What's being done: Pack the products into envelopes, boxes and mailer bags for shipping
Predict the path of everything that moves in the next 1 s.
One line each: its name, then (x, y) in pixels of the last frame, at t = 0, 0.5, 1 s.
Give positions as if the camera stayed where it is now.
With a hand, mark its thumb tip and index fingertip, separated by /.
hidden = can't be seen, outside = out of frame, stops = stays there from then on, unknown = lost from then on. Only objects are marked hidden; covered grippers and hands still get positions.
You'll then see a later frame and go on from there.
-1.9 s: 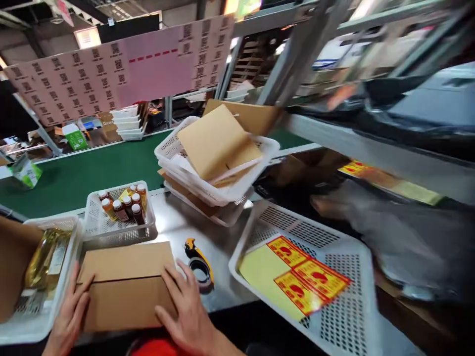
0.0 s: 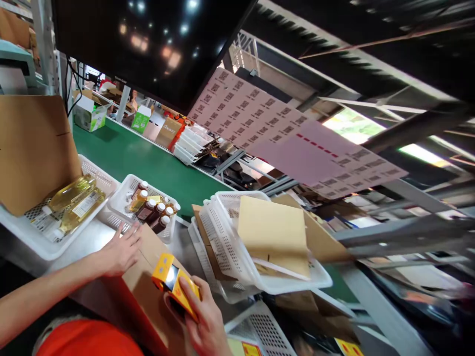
brown cardboard box: (148, 287) (159, 260) (159, 260)
left hand: (136, 256)/(145, 242) (166, 253)/(157, 266) unknown
right hand: (189, 306)/(178, 278) (182, 306)/(172, 274) (184, 300)/(167, 268)

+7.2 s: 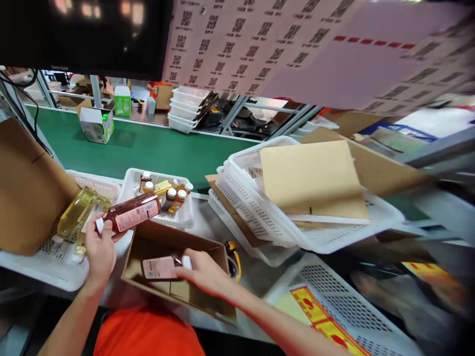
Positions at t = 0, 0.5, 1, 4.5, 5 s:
brown cardboard box: (178, 269) (178, 269) (178, 269) (169, 272) (188, 255)
dark red bottle with pink label: (165, 268) (130, 273) (140, 277) (138, 261) (155, 255)
dark red bottle with pink label: (132, 214) (134, 229) (132, 240) (144, 281) (144, 281)
left hand: (109, 217)/(103, 215) (112, 238)/(110, 234) (114, 250)/(107, 239) (122, 270)/(121, 248) (152, 191)/(157, 186)
right hand: (177, 269)/(184, 269) (163, 293)/(158, 281) unknown

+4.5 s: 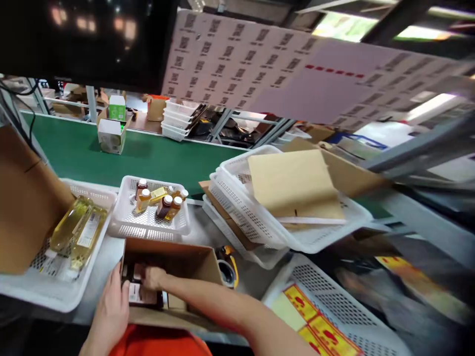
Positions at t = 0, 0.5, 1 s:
brown cardboard box: (172, 282) (192, 263) (192, 263)
dark red bottle with pink label: (138, 272) (156, 264) (156, 264)
small yellow bottle with yellow label: (158, 195) (167, 189) (170, 192)
small amber bottle with white cap: (142, 202) (152, 198) (155, 190)
left hand: (123, 283)/(120, 259) (151, 198)/(155, 193) (151, 188)/(147, 185)
right hand: (128, 283)/(144, 283) (175, 197)/(170, 191) (182, 206)/(183, 203)

